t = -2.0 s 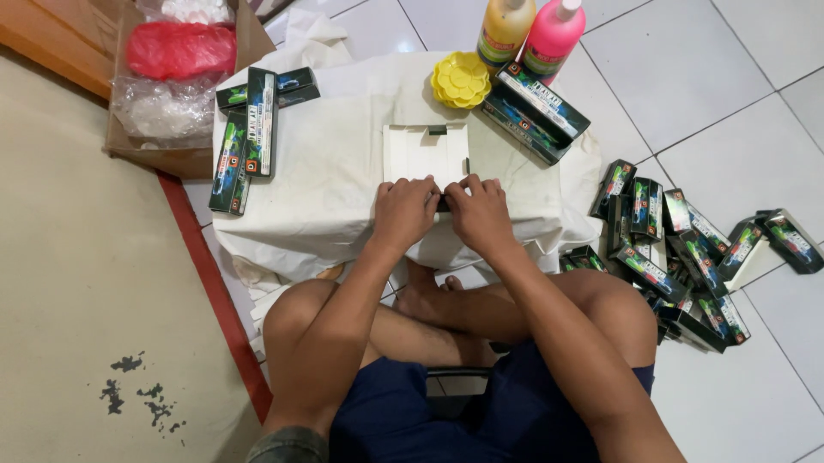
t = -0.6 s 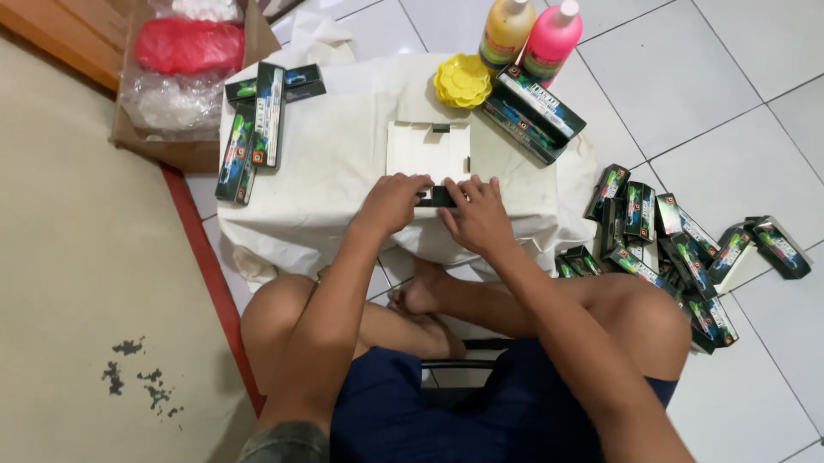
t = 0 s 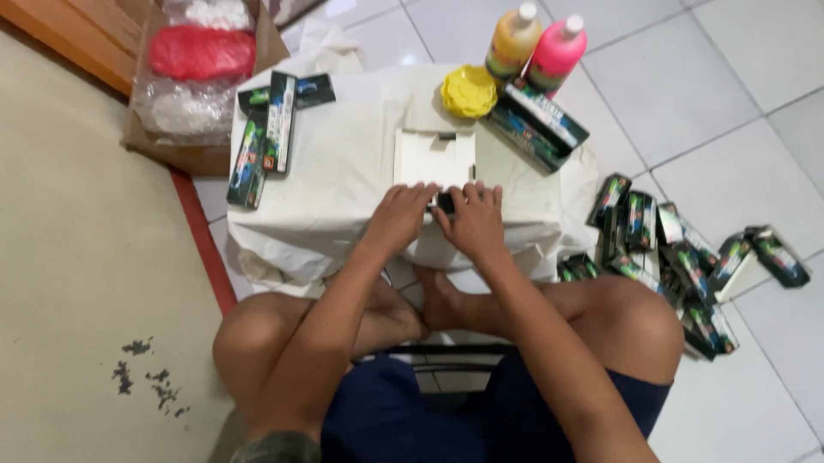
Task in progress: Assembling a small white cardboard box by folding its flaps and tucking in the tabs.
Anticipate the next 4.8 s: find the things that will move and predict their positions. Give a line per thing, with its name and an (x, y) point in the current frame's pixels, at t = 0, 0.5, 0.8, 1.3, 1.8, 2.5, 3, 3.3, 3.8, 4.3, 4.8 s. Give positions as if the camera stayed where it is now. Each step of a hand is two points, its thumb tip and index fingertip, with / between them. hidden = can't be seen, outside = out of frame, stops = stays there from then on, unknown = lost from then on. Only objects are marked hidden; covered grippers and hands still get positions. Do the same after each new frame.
left hand: (425, 205)/(437, 185) (430, 217)/(436, 188) (410, 243)/(413, 205) (419, 213)/(415, 205) (416, 218)/(411, 208) (418, 239)/(422, 215) (422, 236)/(427, 215) (426, 249)/(428, 215) (427, 253)/(427, 214) (429, 253)/(436, 213) (429, 242)/(436, 214)
right hand: (436, 211)/(451, 192) (437, 213)/(452, 189) (438, 215)/(443, 184) (443, 218)/(453, 179) (439, 255)/(434, 218) (442, 242)/(429, 213) (441, 252)/(434, 212) (439, 247)/(434, 211) (457, 207)/(453, 194) (457, 197)/(457, 191) (452, 201)/(451, 197)

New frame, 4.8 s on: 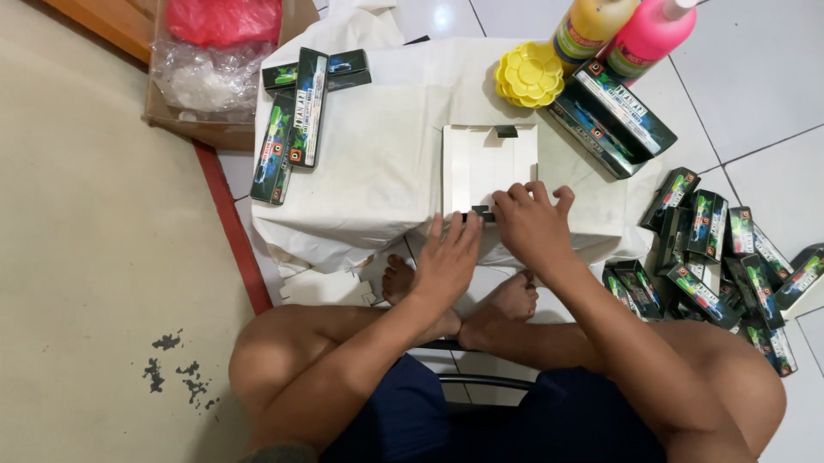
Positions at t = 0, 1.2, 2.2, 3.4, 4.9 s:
left hand: (469, 251)/(480, 222) (474, 251)/(495, 220) (480, 245)/(489, 231) (474, 231)/(481, 231) (459, 209)/(467, 213)
right hand: (499, 207)/(497, 200) (500, 263)/(503, 223) (497, 255)/(505, 214) (524, 228)/(532, 194) (531, 216)/(533, 209)

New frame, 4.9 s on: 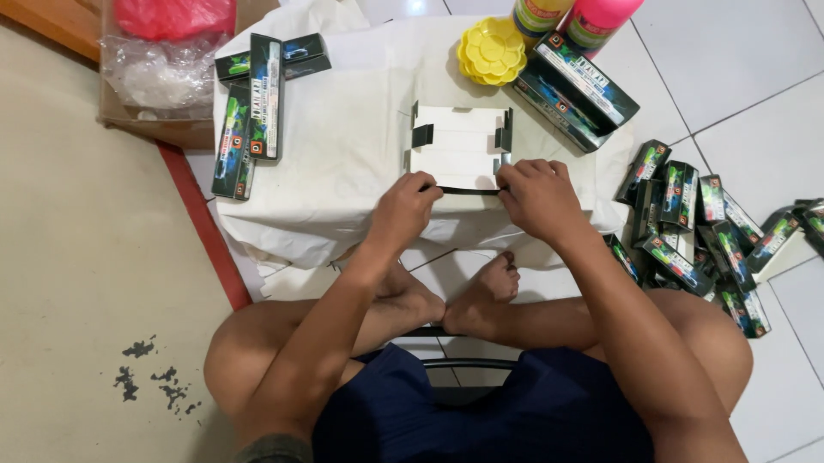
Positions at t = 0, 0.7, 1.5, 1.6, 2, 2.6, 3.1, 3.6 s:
left hand: (430, 192)/(439, 196) (440, 213)/(448, 190) (454, 226)/(468, 196) (454, 224)/(472, 194) (453, 223)/(468, 195) (452, 212)/(463, 195) (451, 215)/(463, 197) (448, 215)/(456, 194)
right hand: (503, 195)/(505, 188) (501, 199)/(500, 187) (478, 226)/(485, 191) (477, 227)/(485, 191) (470, 234)/(476, 191) (475, 219)/(476, 192) (477, 211)/(474, 194) (475, 218)/(475, 191)

